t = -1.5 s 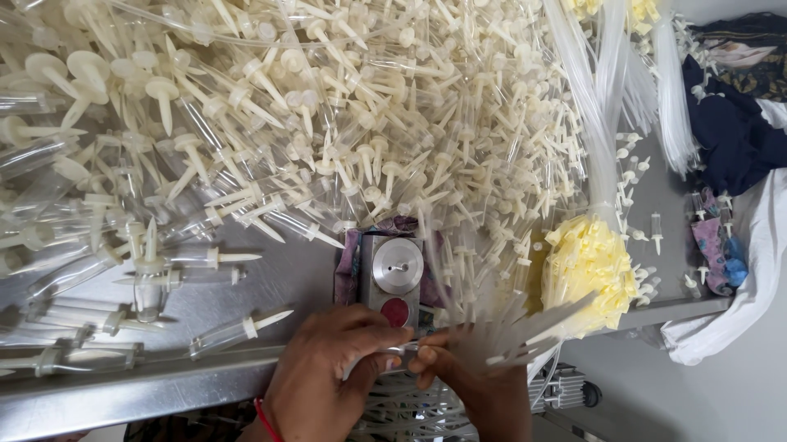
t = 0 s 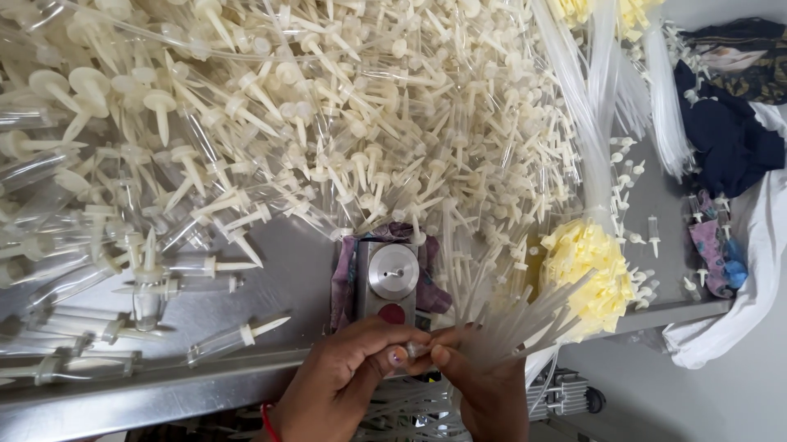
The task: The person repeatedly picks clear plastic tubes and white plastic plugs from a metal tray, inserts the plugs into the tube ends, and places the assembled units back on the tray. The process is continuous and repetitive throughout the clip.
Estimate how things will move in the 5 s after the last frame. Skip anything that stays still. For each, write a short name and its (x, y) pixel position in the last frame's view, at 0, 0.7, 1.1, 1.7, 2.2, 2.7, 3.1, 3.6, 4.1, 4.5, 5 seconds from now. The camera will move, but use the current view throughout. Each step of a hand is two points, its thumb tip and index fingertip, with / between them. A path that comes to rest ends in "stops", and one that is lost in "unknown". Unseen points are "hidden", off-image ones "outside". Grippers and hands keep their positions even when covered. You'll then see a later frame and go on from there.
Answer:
bundle of clear plastic tubes: (498, 340) (470, 352) (590, 320) (470, 326) (495, 336) (498, 337) (498, 340) (481, 342) (459, 336) (496, 335) (481, 338)
clear drip chamber with white spike: (400, 352) (362, 293) hidden hidden hidden hidden hidden hidden hidden hidden hidden
clear drip chamber with white spike: hidden hidden hidden hidden (374, 347) (388, 354) (392, 356) (370, 390) hidden hidden hidden
clear drip chamber with white spike: hidden hidden hidden hidden (309, 225) (309, 225) (309, 225) (309, 225) (310, 220) (385, 344) (389, 356)
left hand: (387, 362)/(421, 338) (372, 299)/(385, 288) (375, 373)/(389, 373) (279, 232)/(279, 216) (396, 356)/(409, 324) (400, 367)/(416, 336) (407, 365)/(421, 343) (389, 378)/(404, 349) (317, 259)/(324, 244) (397, 353)/(413, 332) (382, 364)/(404, 336)
right hand: (440, 349)/(434, 346) (412, 379)/(416, 343) (570, 304)/(556, 297) (427, 340)/(430, 333) (436, 347)/(429, 341) (435, 350)/(431, 345) (439, 353)/(438, 347) (420, 360)/(429, 320) (423, 346)/(432, 332) (436, 348)/(432, 338) (426, 349)/(427, 340)

